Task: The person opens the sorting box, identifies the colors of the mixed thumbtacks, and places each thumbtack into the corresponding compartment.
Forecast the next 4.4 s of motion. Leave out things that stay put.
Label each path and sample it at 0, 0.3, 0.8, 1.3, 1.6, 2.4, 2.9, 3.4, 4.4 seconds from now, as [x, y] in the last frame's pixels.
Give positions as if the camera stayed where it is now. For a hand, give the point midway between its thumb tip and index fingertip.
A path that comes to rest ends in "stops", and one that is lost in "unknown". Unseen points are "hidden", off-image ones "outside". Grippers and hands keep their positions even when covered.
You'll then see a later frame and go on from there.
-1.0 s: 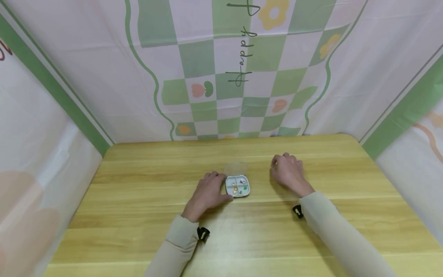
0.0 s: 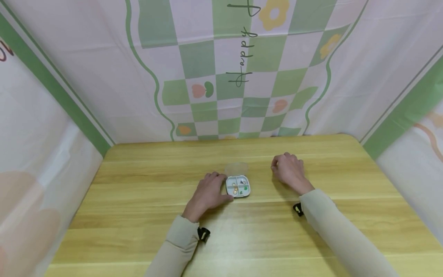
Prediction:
small pale thumbtack: hidden hidden hidden hidden hidden [272, 168] [267, 170] [261, 173] [243, 179]
right hand: [283, 168] [283, 168] [283, 168] [282, 168] [282, 168] [277, 169] [273, 171] [266, 174] [251, 180]

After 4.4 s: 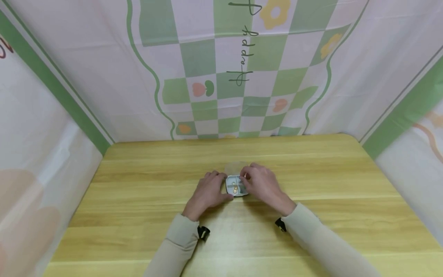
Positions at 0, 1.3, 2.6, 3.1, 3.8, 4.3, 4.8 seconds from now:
right hand: [251, 179] [246, 180] [255, 165] [253, 166] [252, 178] [250, 183] [250, 185]

